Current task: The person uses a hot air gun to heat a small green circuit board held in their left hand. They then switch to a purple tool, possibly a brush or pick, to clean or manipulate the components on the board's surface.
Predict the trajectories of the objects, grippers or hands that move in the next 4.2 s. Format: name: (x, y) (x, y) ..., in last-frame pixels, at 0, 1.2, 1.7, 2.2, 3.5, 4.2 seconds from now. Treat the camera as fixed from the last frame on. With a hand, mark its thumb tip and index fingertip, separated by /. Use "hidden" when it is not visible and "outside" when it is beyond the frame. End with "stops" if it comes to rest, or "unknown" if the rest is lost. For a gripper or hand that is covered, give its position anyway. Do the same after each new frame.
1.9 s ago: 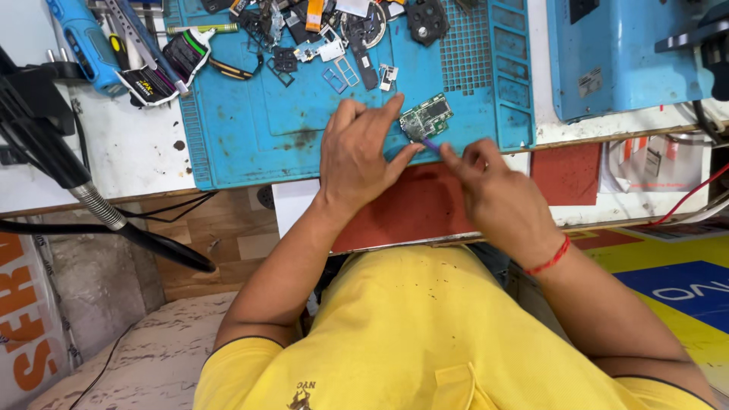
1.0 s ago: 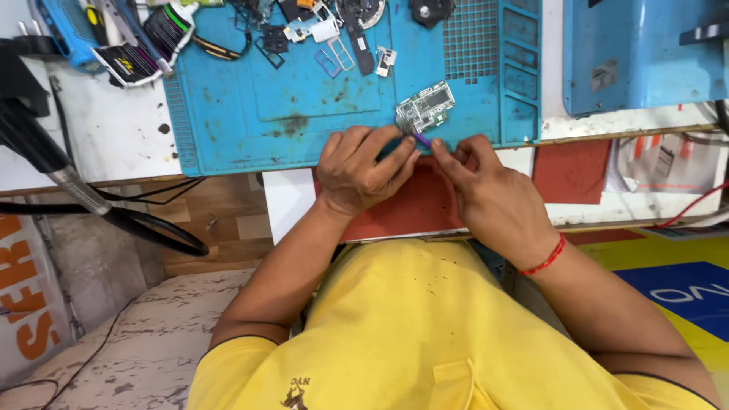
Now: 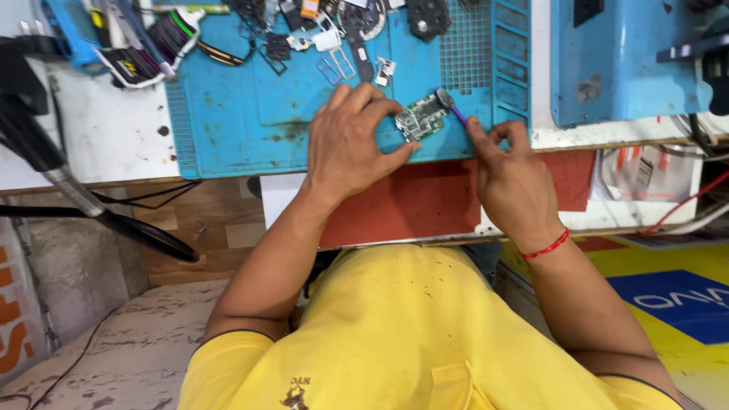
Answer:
purple cleaning brush: (456, 110) (422, 145) (443, 123) (430, 148) (429, 138) (463, 111)
left hand: (417, 148)/(400, 112) (415, 146)/(398, 113) (416, 144)/(400, 108) (417, 144)/(395, 86) (412, 143)/(399, 106) (412, 142)/(401, 108)
right hand: (478, 164)/(468, 128) (465, 175)/(437, 138) (478, 173)/(458, 138) (465, 174)/(436, 132) (461, 171)/(444, 134) (478, 164)/(471, 124)

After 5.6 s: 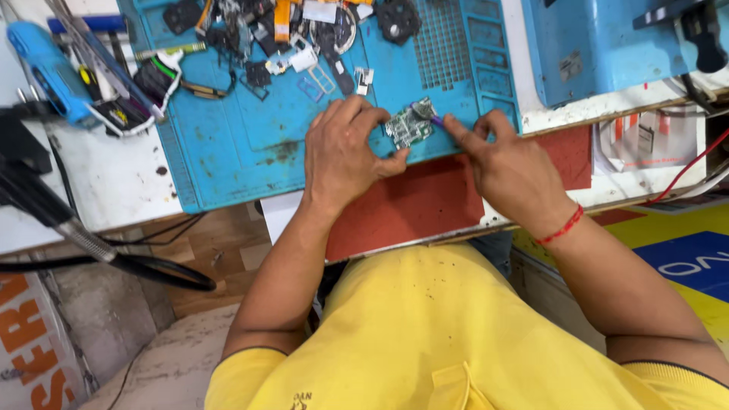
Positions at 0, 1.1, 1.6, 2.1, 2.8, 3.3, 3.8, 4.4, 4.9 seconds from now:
purple cleaning brush: (435, 118) (423, 156) (435, 123) (429, 127) (418, 150) (422, 121) (421, 138) (422, 120) (423, 103)
small green circuit board: (410, 124) (412, 140) (414, 127) (409, 129) (412, 134) (403, 144) (403, 144) (407, 134) (409, 126)
left hand: (402, 156)/(385, 125) (403, 157)/(385, 124) (405, 156)/(387, 126) (402, 159)/(384, 126) (403, 161)/(384, 129) (492, 361)/(504, 294) outside/(584, 382) (453, 203)/(434, 158) (416, 161)/(396, 125)
right hand: (465, 164)/(447, 128) (462, 182)/(429, 143) (462, 173)/(445, 134) (457, 175)/(441, 138) (448, 183)/(427, 150) (458, 165)/(436, 130) (461, 182)/(434, 148) (464, 186)/(426, 144) (450, 146)/(425, 104)

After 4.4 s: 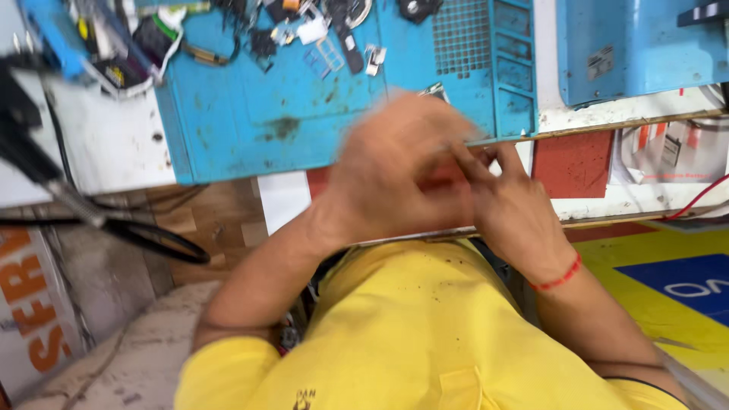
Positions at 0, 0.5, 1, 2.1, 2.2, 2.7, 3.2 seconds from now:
purple cleaning brush: (450, 108) (455, 90) (446, 119) (449, 114) (447, 121) (472, 85) (444, 124)
small green circuit board: (433, 119) (436, 112) (442, 101) (443, 97) (443, 106) stops
left hand: (473, 198)/(463, 146) (435, 151)/(421, 109) (430, 144)/(414, 97) stops
right hand: (480, 185)/(450, 135) (474, 140)/(457, 90) (483, 173)/(461, 136) (473, 165)/(461, 126) (472, 163)/(458, 129) (490, 142)/(473, 93) (478, 171)/(454, 134)

